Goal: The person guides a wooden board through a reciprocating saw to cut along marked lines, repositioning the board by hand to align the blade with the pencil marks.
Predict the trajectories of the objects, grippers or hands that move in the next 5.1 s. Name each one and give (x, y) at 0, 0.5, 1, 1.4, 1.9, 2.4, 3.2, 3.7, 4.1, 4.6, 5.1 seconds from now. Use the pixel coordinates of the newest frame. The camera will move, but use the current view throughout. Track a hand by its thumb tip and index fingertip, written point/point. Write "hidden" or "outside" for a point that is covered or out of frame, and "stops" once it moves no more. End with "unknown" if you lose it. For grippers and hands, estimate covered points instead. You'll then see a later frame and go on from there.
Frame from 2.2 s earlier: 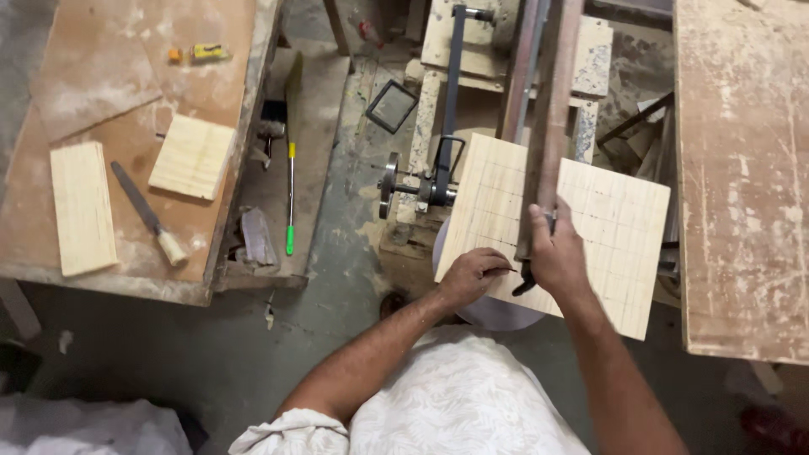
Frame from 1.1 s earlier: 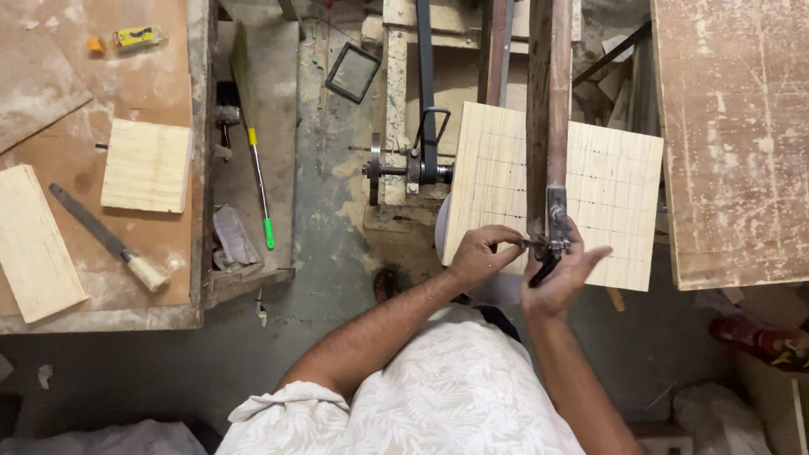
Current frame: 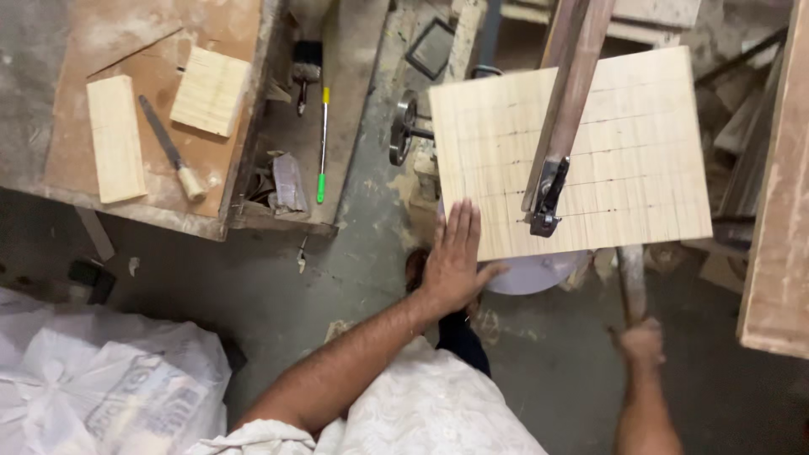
large wooden board with pencil grid: (569, 154) (505, 145) (461, 141) (460, 135) (464, 131) (463, 128) (465, 126) (465, 123) (462, 125) (469, 119) (464, 118)
paint-spattered wooden lever: (631, 265) (613, 210) stops
left hand: (503, 265)/(472, 205) (502, 302)/(479, 246) (498, 282)/(489, 243) (482, 217)/(478, 176) (482, 213)/(476, 172) (482, 212)/(476, 171) (483, 208)/(477, 167) (482, 203)/(478, 163) stops
right hand: (606, 322)/(646, 321) (523, 232)/(558, 209) (526, 222)/(533, 200) (520, 218)/(531, 190) (525, 212)/(531, 185) (524, 209)/(528, 191) (524, 208)/(531, 182) (522, 209)/(531, 179) (520, 202)/(521, 181) stops

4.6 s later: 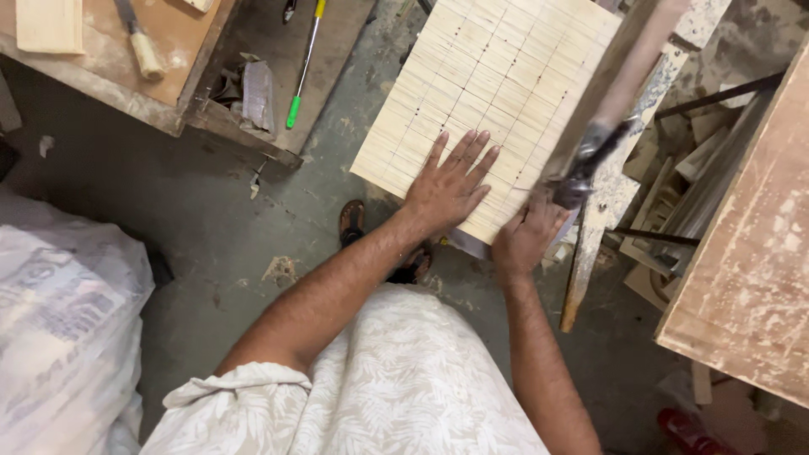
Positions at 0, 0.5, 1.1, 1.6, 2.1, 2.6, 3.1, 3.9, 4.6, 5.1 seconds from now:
large wooden board with pencil grid: (488, 99) (483, 96) (482, 91) (481, 88) (488, 87) (482, 84) (483, 80) (457, 93) (407, 210) (389, 196)
left hand: (487, 190)/(494, 147) (487, 188)/(492, 144) (488, 182)/(493, 139) (486, 179)/(491, 137) (489, 175)/(494, 132) (487, 173)/(492, 131) (487, 171)/(492, 127) (435, 195)/(425, 149) (464, 339)/(460, 282) (400, 283)/(440, 259)
right hand: (523, 204)/(534, 183) (525, 199)/(531, 181) (523, 194)/(534, 174) (525, 193)/(550, 175) (524, 197)/(532, 187) (525, 188)/(544, 174) (524, 192)/(531, 176) (529, 167)/(527, 135) (515, 157)/(513, 119) (531, 191)/(545, 171)

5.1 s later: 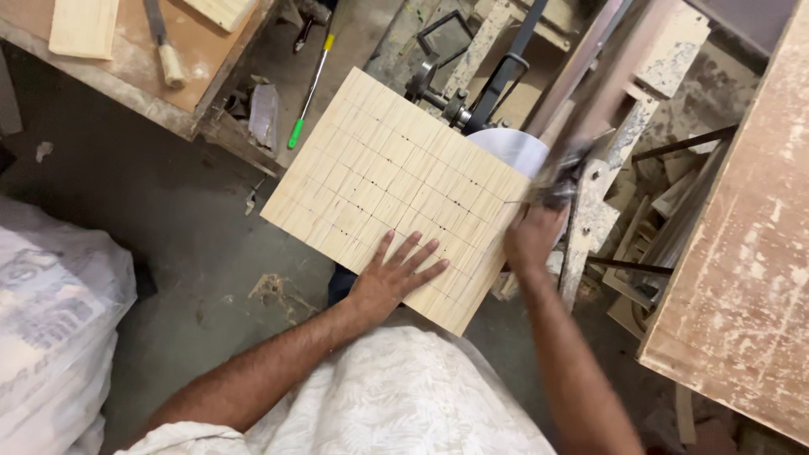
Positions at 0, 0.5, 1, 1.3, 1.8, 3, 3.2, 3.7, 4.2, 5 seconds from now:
large wooden board with pencil grid: (399, 198) (405, 188) (405, 188) (406, 186) (409, 182) (409, 175) (410, 174) (411, 174) (416, 170) (420, 164)
left hand: (402, 284)/(445, 261) (398, 272)/(448, 256) (405, 274)/(450, 255) (410, 273)/(451, 252) (415, 271)/(454, 250) (413, 264)/(455, 244) (415, 266)/(456, 243) (419, 265)/(460, 241) (424, 259)/(463, 237) (421, 254)/(466, 234)
right hand: (534, 204)/(547, 187) (526, 217)/(533, 191) (525, 213)/(524, 205) (528, 210)/(522, 199) (530, 210)/(536, 189) (530, 207)/(539, 195) (534, 202)/(557, 185) (538, 191)/(560, 181) (538, 196)/(558, 191) (540, 191)/(564, 177)

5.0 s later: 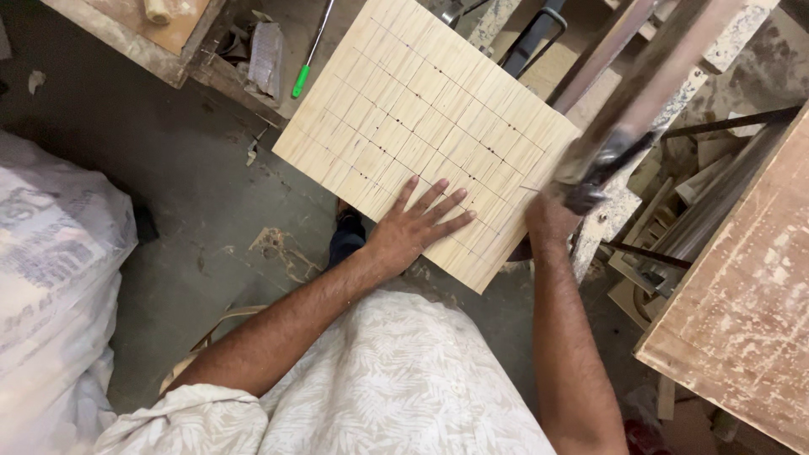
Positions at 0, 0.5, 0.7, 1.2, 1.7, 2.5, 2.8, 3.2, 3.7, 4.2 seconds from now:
large wooden board with pencil grid: (429, 135) (427, 134) (426, 132) (431, 128) (424, 123) (401, 133) (494, 92) (482, 120) (543, 147) (572, 158)
paint-spattered wooden lever: (592, 233) (592, 233) (592, 233) (592, 233) (592, 233) (592, 233) (592, 233) (592, 233) (592, 233) (588, 266)
left hand: (423, 233)/(473, 215) (424, 224)/(479, 209) (433, 228)/(482, 207) (421, 221)/(479, 205) (416, 218)/(474, 204) (332, 178)/(369, 155) (390, 144)/(360, 97) (376, 169)/(355, 124) (475, 247)/(453, 183) (475, 254)/(460, 190)
right hand: (558, 172)/(586, 158) (565, 182)/(580, 169) (568, 168)/(587, 158) (566, 174)/(583, 163) (564, 160)/(581, 146) (506, 223)/(522, 214) (479, 236)/(506, 221) (458, 270)/(486, 254) (519, 303)/(537, 295) (577, 355)/(558, 342)

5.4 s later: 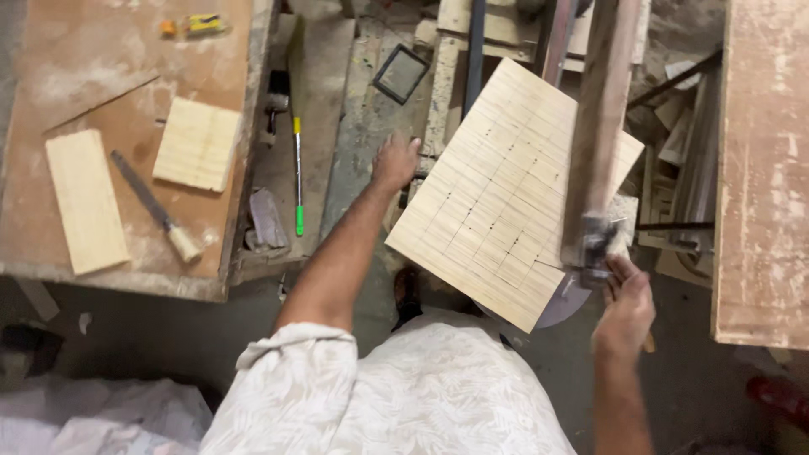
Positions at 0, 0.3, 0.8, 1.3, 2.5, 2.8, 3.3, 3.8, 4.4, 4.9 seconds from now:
large wooden board with pencil grid: (516, 192) (516, 192) (516, 192) (516, 192) (597, 224) (610, 258) (606, 276) (598, 276) (600, 263) (598, 258)
black saw blade clamp lever: (604, 240) (604, 240) (589, 241) (575, 296) (600, 245) stops
left hand: (418, 141)/(401, 137) (415, 138)/(413, 146) (480, 244)/(493, 225) (543, 293)/(554, 281) (495, 187)/(513, 207) (509, 261)/(520, 265) (505, 285)/(516, 278) (523, 271)/(528, 267) (520, 276)/(526, 269) (505, 240)/(513, 229)
right hand: (637, 275)/(620, 262) (593, 207)/(602, 190) (577, 232)/(575, 211) (540, 314)/(576, 278) (657, 320)/(626, 327) (657, 362)/(624, 367) (657, 375)/(623, 378) (648, 371)/(618, 378) (651, 363)/(621, 369) (632, 346)/(608, 350)

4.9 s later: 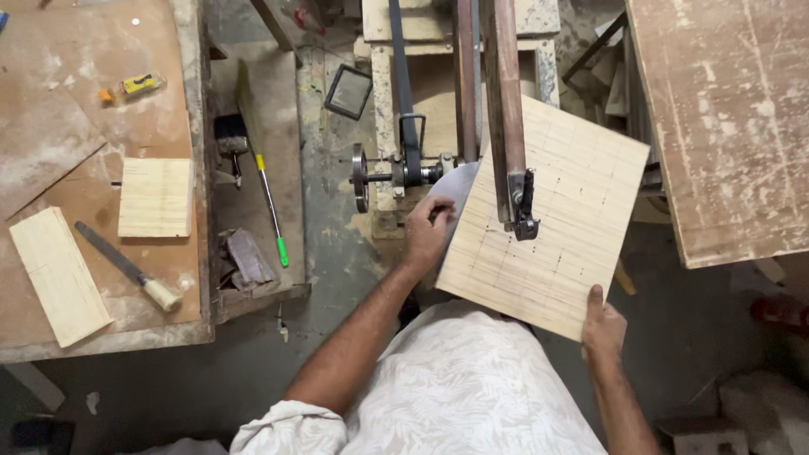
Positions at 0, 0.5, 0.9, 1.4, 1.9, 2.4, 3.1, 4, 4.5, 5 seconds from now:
large wooden board with pencil grid: (549, 215) (544, 218) (529, 195) (529, 195) (529, 195) (529, 195) (529, 195) (529, 195) (526, 184) (563, 174)
black saw blade clamp lever: (527, 196) (527, 196) (527, 196) (527, 196) (503, 265) (507, 249) (507, 249) (509, 245) (516, 184) (516, 184)
left hand: (453, 214)/(458, 203) (487, 243)/(490, 232) (484, 233)/(489, 226) (493, 233)/(492, 224) (495, 240)/(495, 231) (472, 238)/(482, 210) (485, 221)/(488, 214) (490, 225)/(491, 216) (464, 230)/(471, 196) (481, 236)/(488, 200)
right hand: (595, 290)/(578, 300) (576, 191)/(570, 155) (499, 168)/(516, 176) (511, 170)/(514, 176) (595, 248)/(539, 219) (699, 215)/(667, 180) (495, 166)/(509, 157) (574, 225)/(519, 199) (675, 139)/(649, 139) (580, 277)/(603, 270)

